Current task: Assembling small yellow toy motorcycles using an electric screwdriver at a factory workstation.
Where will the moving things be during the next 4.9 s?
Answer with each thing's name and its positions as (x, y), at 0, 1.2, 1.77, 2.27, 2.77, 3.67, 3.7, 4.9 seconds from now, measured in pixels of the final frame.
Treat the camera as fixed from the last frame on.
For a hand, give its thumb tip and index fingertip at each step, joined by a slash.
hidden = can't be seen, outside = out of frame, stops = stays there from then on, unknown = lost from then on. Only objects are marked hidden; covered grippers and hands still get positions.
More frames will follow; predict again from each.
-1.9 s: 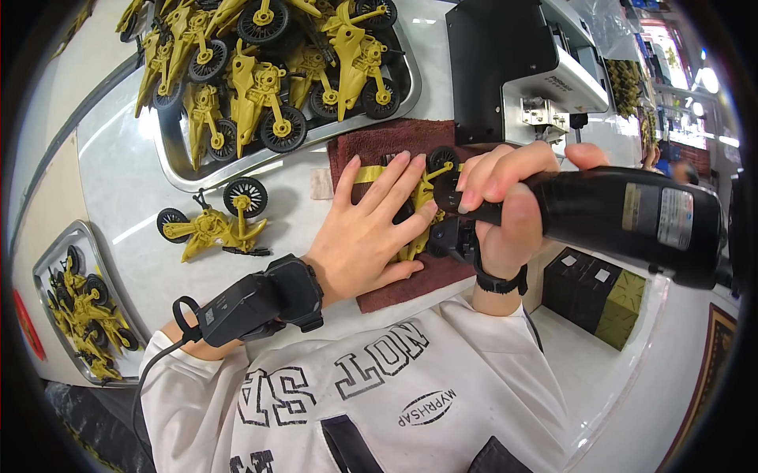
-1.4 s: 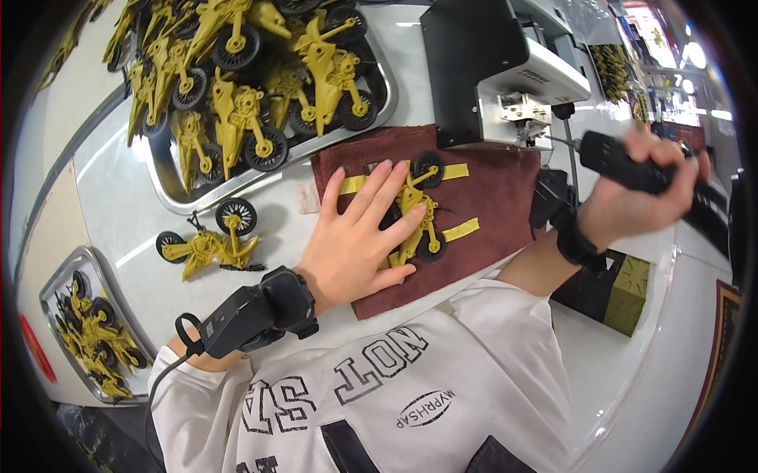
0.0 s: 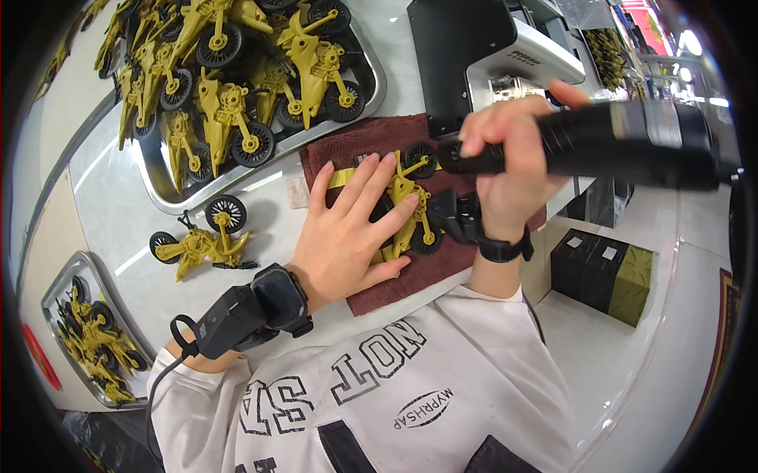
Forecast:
black electric screwdriver: (580, 144) (583, 217) (647, 219) (617, 290) (655, 159) (556, 324) (552, 330) (567, 262)
left hand: (400, 264)/(415, 202) (401, 265)/(416, 185) (402, 266)/(425, 209) unknown
right hand: (542, 127)/(571, 83) (530, 190)/(577, 146) (683, 213)/(690, 173) (619, 308)/(663, 214) (652, 119)/(666, 114) (443, 308)/(536, 253) (443, 315)/(529, 252) (596, 273)/(601, 196)

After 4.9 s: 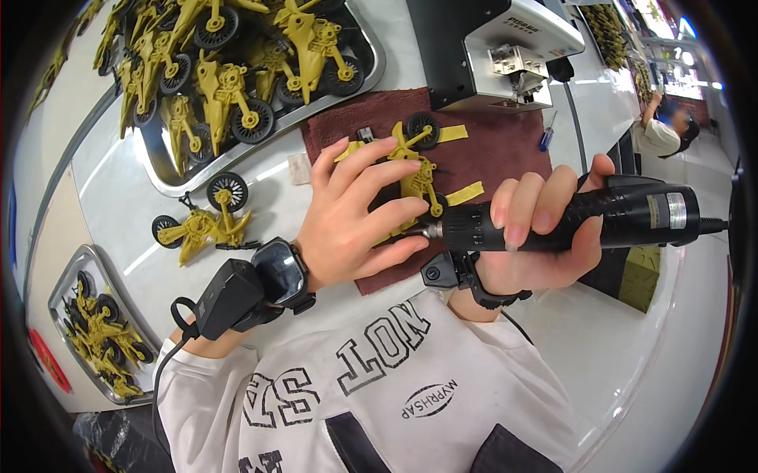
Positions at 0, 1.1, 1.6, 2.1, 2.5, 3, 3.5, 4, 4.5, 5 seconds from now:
black electric screwdriver: (574, 220) (576, 244) (578, 240) (579, 242) (573, 269) (594, 257) (569, 226) (594, 194) (600, 259) (581, 261)
left hand: (414, 241)/(416, 205) (397, 226)/(397, 216) (403, 229)/(414, 214) (402, 227)/(416, 213) (407, 229)/(418, 213) (409, 232)/(413, 151) (407, 231)/(412, 151) (405, 230)/(412, 151) (409, 234)/(411, 204) (411, 236)/(411, 220)
right hand: (606, 231)/(603, 149) (619, 271)/(636, 185) (622, 257)/(635, 171) (617, 264)/(628, 179) (609, 304)/(645, 212) (599, 267)/(631, 187) (512, 208)/(567, 166) (573, 171)/(605, 134) (630, 279)/(655, 203) (617, 286)/(643, 200)

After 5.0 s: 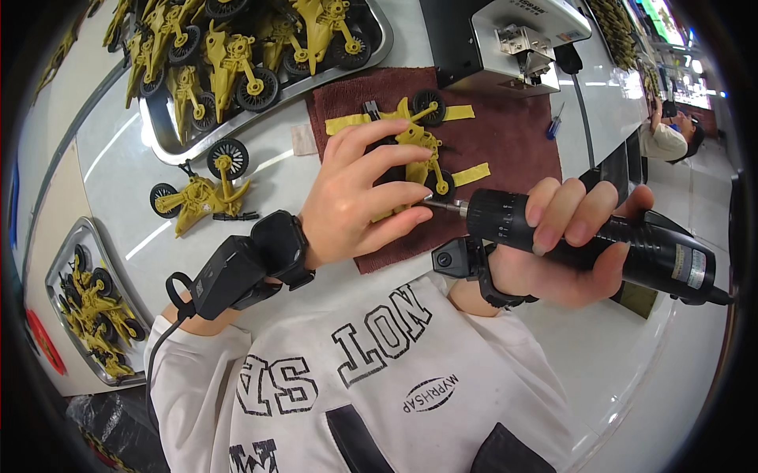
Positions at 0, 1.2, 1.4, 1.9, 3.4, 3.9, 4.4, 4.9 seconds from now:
black electric screwdriver: (592, 239) (585, 200) (584, 198) (603, 210) (638, 193) (657, 126) (582, 70) (580, 53)
yellow toy motorcycle: (420, 154) (417, 148) (419, 148) (422, 159) (423, 160) (397, 186) (105, 327) hidden
left hand: (415, 213)/(416, 195) (406, 196)/(416, 187) (405, 199)/(417, 187) (412, 216)/(421, 126) (421, 220)/(423, 128) (386, 252)/(383, 145) (116, 330)/(84, 325) unknown
right hand: (630, 265)/(653, 178) (631, 266)/(653, 176) (631, 269)/(655, 174) (615, 246)/(649, 172) (515, 227)/(590, 173) (650, 150)/(643, 121) (571, 98)/(568, 92) (628, 32)/(654, 34)

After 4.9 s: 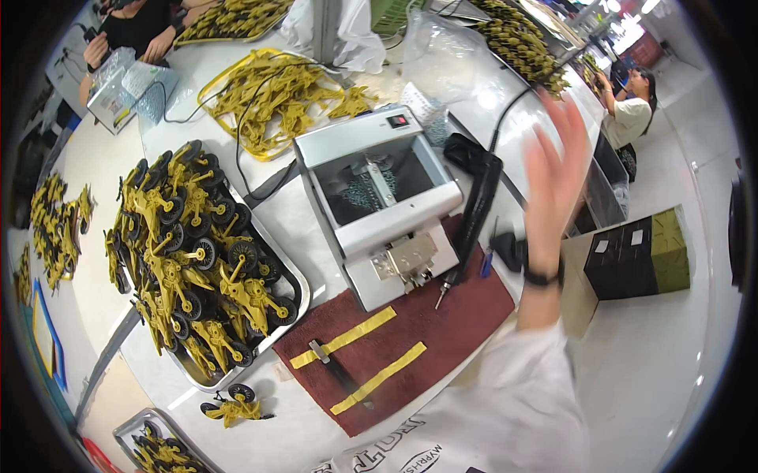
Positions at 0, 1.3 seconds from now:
clear plastic bag of screws: (445, 69) (237, 162)
right hand: (525, 138)/(562, 98) outside

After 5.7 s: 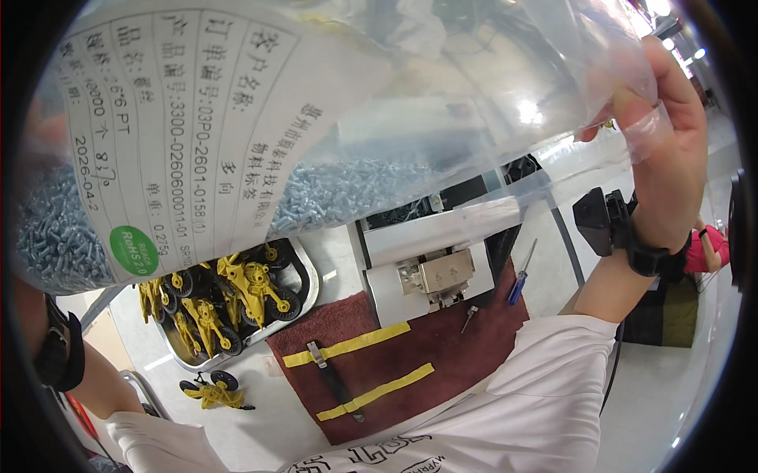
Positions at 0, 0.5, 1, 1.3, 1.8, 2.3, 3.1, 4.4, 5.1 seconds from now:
clear plastic bag of screws: (296, 136) (319, 118) (329, 105) (340, 104) (336, 120) (329, 109) (255, 134) (289, 132) (258, 153)
right hand: (621, 101)/(603, 64) (637, 88)/(605, 39) (625, 97)/(602, 63) (623, 105)/(604, 77) (635, 98)/(612, 50) (637, 83)/(613, 49) (619, 11)/outside (574, 16)/(548, 9) (602, 9)/(573, 7)

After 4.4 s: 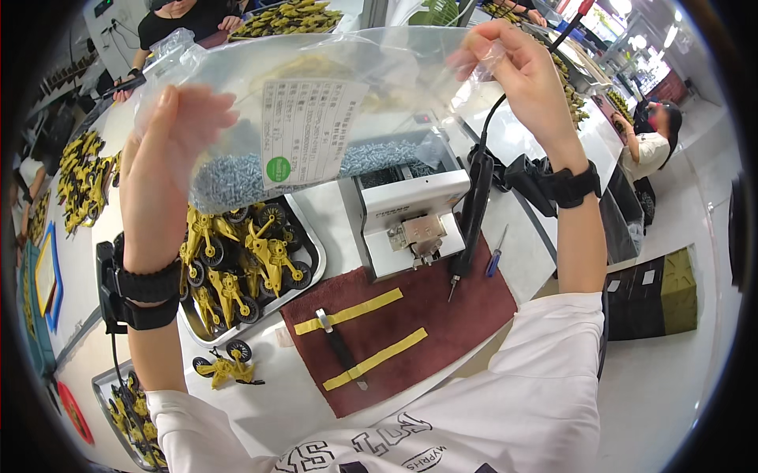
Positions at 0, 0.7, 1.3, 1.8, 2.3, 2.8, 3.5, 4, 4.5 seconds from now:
clear plastic bag of screws: (326, 118) (314, 123) (307, 128) (330, 120) (293, 142) (271, 112) (452, 40) hidden hidden
left hand: (167, 98)/(210, 93) (158, 101)/(209, 94) (154, 111)/(200, 104) (200, 161)/(228, 124) (266, 149)/(272, 138) (217, 138)/(245, 122) (105, 289)/(123, 239) (287, 374)/(292, 351) (332, 369)/(338, 363)
right hand: (479, 42)/(466, 41) (487, 34)/(476, 37) (477, 38)/(463, 36) (404, 11)/(395, 23) (329, 59)/(321, 16) (341, 39)/(339, 34) outside (502, 201)/(505, 193) (492, 252)/(497, 249)

